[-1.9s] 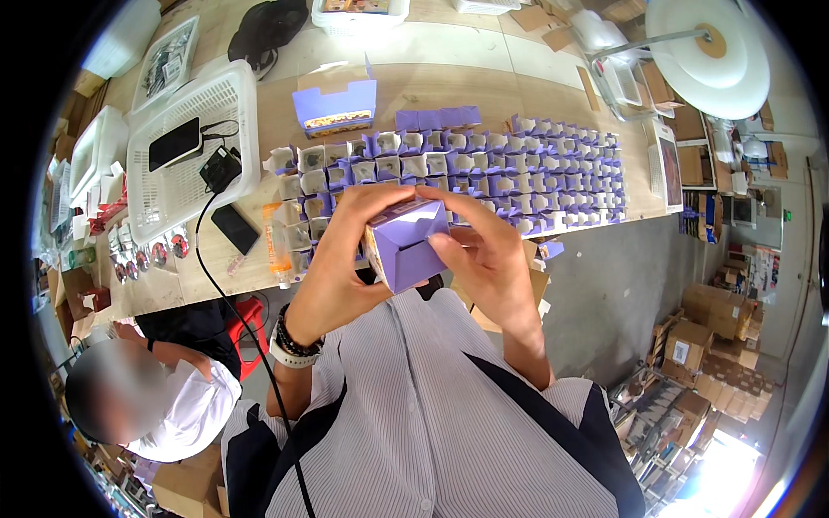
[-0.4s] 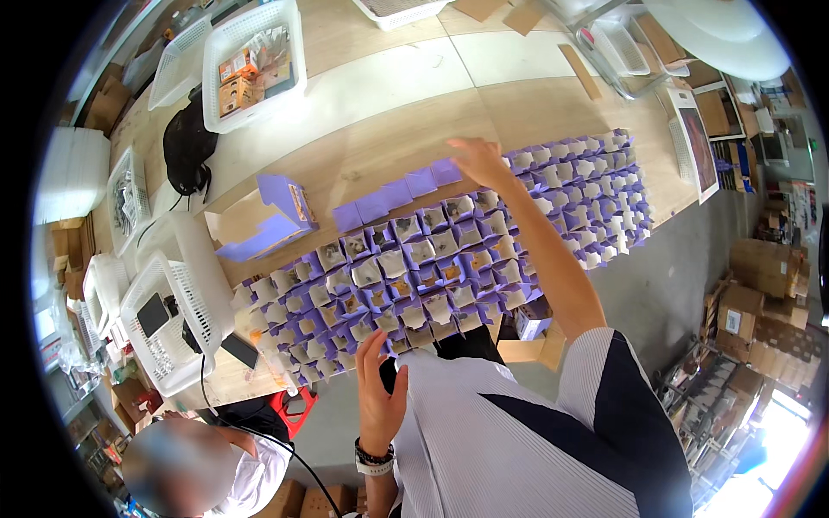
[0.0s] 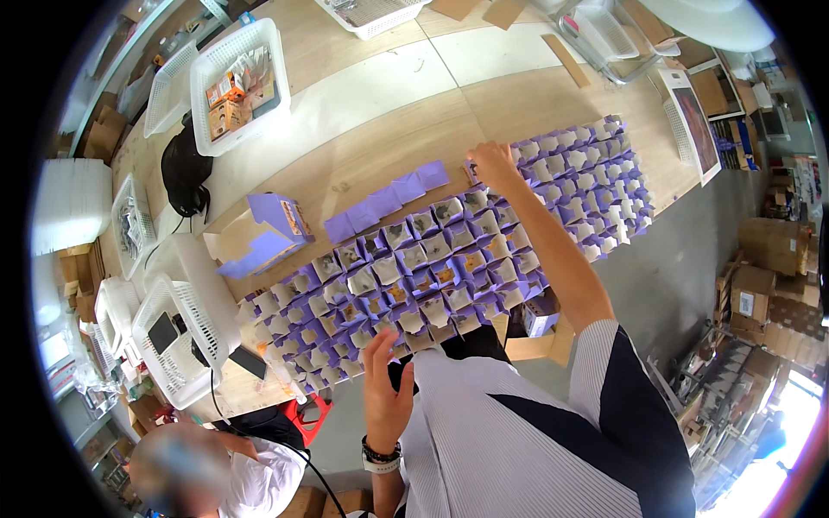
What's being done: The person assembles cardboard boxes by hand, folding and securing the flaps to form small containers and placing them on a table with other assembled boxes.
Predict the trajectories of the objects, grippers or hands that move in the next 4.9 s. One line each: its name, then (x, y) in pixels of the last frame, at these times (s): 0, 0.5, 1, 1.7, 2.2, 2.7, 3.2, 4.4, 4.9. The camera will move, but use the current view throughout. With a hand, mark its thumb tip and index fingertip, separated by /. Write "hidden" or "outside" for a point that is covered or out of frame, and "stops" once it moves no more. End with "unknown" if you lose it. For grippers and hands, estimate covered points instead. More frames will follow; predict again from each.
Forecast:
small purple cardboard box: (477, 171) (477, 167) (448, 218) (330, 444) (330, 476) (332, 468) (309, 457) (309, 469) (307, 457)
left hand: (409, 366)/(397, 336) (428, 368)/(422, 344) (427, 361)/(410, 327) (322, 478)/(302, 424) (308, 508)/(311, 445) (306, 503)/(319, 439) (302, 465)/(284, 441) (309, 495)/(271, 471) (313, 477)/(270, 474)
right hand: (479, 166)/(472, 160) (477, 154)/(475, 155) (477, 204)/(476, 196) (356, 468)/(319, 461) (363, 485)/(327, 500) (367, 485)/(340, 488) (334, 498)/(311, 494) (316, 488)/(307, 482) (319, 484)/(294, 461)

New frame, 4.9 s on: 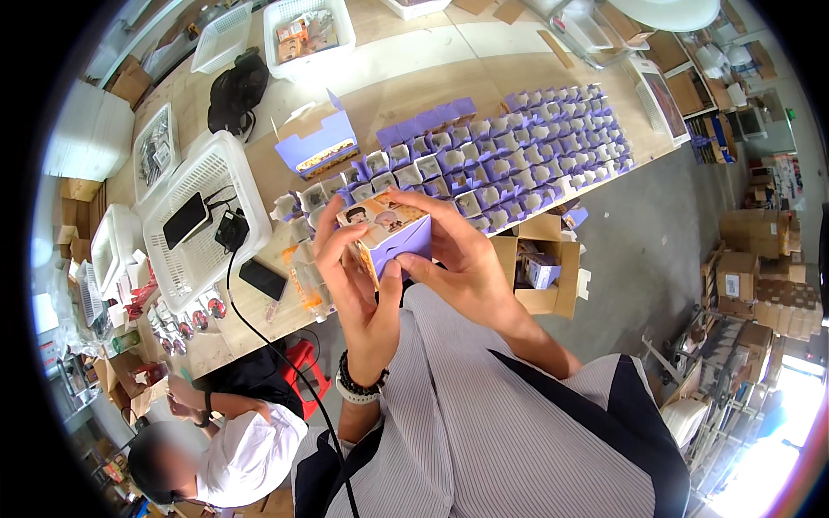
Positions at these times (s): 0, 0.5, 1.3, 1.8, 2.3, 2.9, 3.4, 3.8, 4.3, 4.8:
small purple cardboard box: (387, 237) (409, 230) (414, 238) (413, 237) (420, 229) (500, 121) (486, 97) (480, 102) stops
small purple cardboard box: (514, 101) (514, 101) (514, 101) (514, 101) (514, 101) (514, 101) (514, 101) (510, 108) (495, 83) (440, 177)
left hand: (391, 263)/(354, 220) (394, 255)/(365, 214) (378, 251)/(365, 207) (367, 240)/(370, 199) (384, 237)/(375, 187) (437, 239)/(416, 192) (450, 229)/(435, 202) (464, 220)/(457, 193) (463, 198)/(457, 172) (433, 183)/(430, 152)
right hand: (400, 265)/(397, 192) (408, 248)/(410, 192) (424, 238)/(413, 195) (419, 247)/(413, 203) (427, 243)/(412, 193) (486, 153)/(499, 125) (480, 109)/(483, 104) (506, 112)/(509, 113) (508, 102)/(506, 96) (487, 210)/(472, 184)

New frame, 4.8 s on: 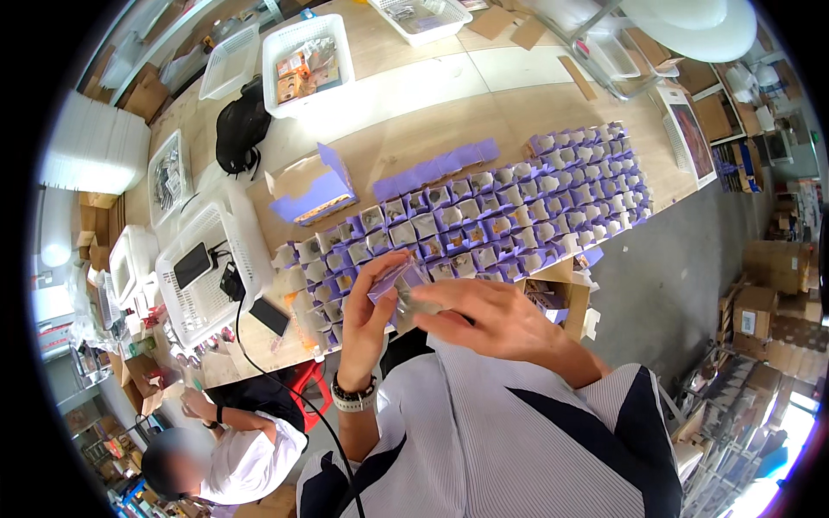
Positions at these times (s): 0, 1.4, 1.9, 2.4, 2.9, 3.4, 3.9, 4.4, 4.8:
small purple cardboard box: (402, 290) (334, 384) (341, 399) (350, 386) (350, 385) (349, 366) (349, 391) (359, 393) (360, 395)
left hand: (396, 291)/(399, 254) (344, 392)/(340, 331) (344, 401)/(349, 355) (369, 377)/(355, 343) (363, 358)/(357, 331) (375, 369)/(336, 334) (363, 376)/(354, 352) (369, 386)/(366, 353) (363, 388)/(359, 356)
right hand: (446, 327)/(426, 310) (368, 381)/(373, 369) (385, 359)/(361, 352) (380, 362)/(364, 348) (375, 367)/(358, 345) (387, 352)/(368, 331) (383, 385)/(371, 375) (382, 387)/(388, 377) (376, 387)/(375, 359)

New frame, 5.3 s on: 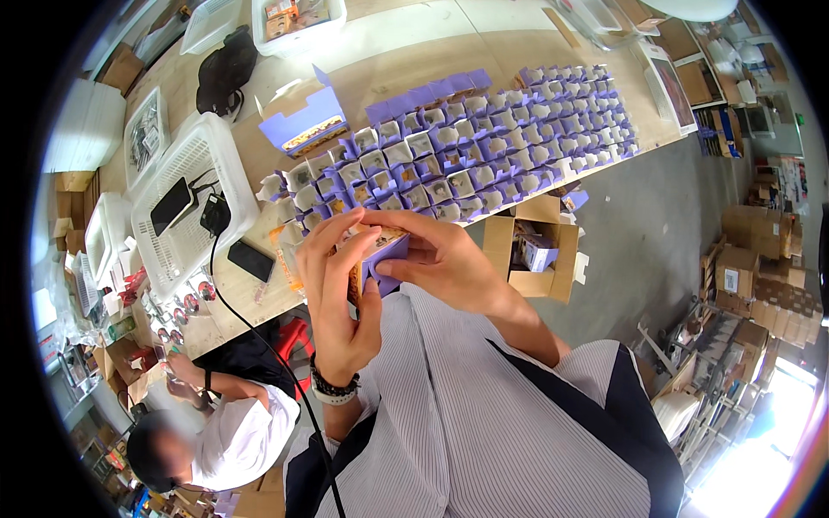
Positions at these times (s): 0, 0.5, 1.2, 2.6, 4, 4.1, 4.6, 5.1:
small purple cardboard box: (381, 262) (375, 253) (371, 250) (400, 250) (399, 264) stops
left hand: (366, 282)/(372, 232) (369, 273)/(374, 221) (350, 232)/(358, 198) (406, 283)/(370, 212) (388, 310)/(370, 232) (389, 309)/(370, 232) (392, 314)/(356, 234) (392, 303)/(370, 261)
right hand: (382, 272)/(364, 211) (383, 250)/(371, 199) (401, 251)/(387, 200) (418, 260)/(406, 212) (419, 272)/(413, 250) (416, 274)/(410, 253) (417, 292)/(405, 257) (426, 295)/(409, 258)

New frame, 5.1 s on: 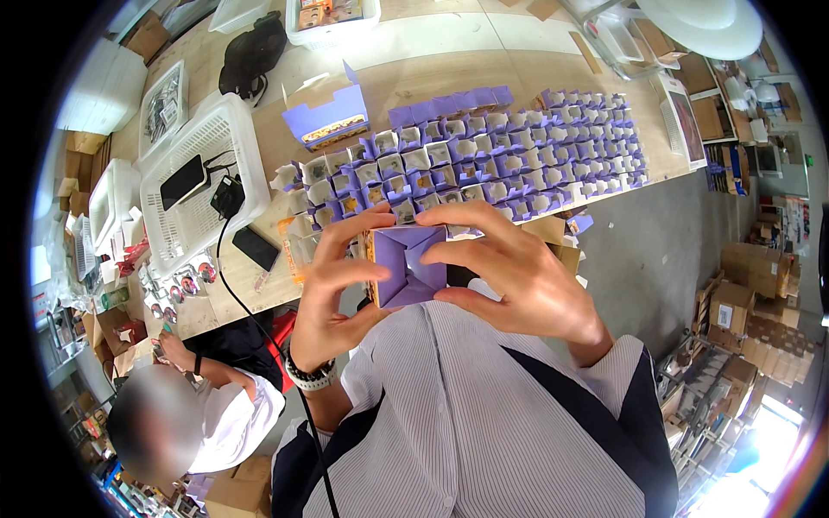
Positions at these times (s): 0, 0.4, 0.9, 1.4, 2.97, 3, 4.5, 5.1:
small purple cardboard box: (408, 265) (401, 259) (403, 260) (399, 265) (517, 94) stops
small purple cardboard box: (552, 98) (552, 98) (552, 98) (552, 98) (552, 98) (552, 98) (368, 217) (354, 254)
left hand: (406, 307)/(395, 263) (405, 295)/(418, 290) (396, 298)/(418, 294) (390, 302)/(387, 286) (453, 236)/(430, 193) (454, 233)/(432, 191) (351, 221)/(334, 185) (362, 266)/(342, 218)
right hand: (442, 302)/(433, 264) (448, 268)/(436, 234) (440, 278)/(431, 237) (422, 296)/(400, 234) (526, 97)/(518, 82) (530, 95)/(524, 81) (408, 231)/(398, 219) (381, 292)/(358, 263)

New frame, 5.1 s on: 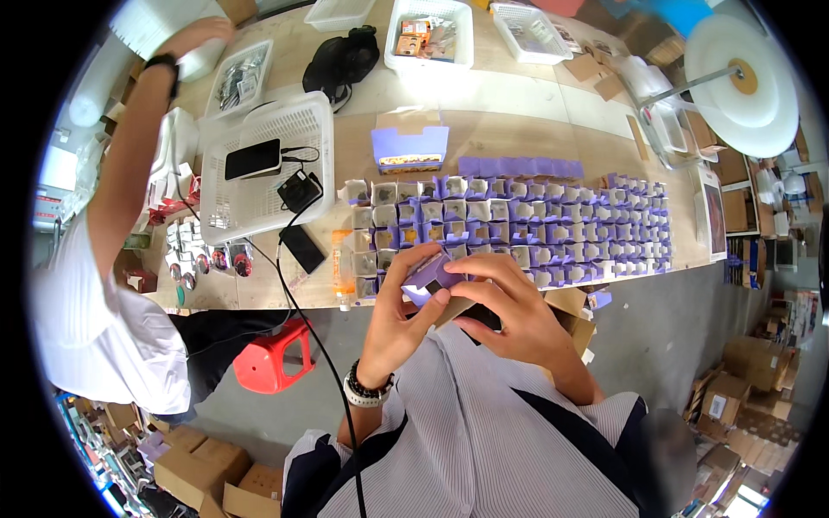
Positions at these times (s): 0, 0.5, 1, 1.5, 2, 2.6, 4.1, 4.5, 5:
small purple cardboard box: (434, 281) (462, 296) (464, 300) (450, 290) (460, 283) (468, 297) (450, 271) stops
left hand: (446, 293)/(437, 247) (445, 338)/(452, 246) (456, 340)/(459, 262) (428, 310)/(433, 263) (447, 288)/(449, 248) (453, 295)/(463, 238) (444, 292)/(453, 242) (441, 286)/(452, 246) (440, 280)/(447, 240)
right hand: (457, 320)/(453, 290) (464, 317)/(484, 279) (494, 304)/(496, 280) (495, 281)/(498, 265) (460, 283)/(500, 256) (483, 281)/(488, 257) (458, 292)/(468, 235) (458, 286)/(467, 236) (448, 276)/(462, 234)

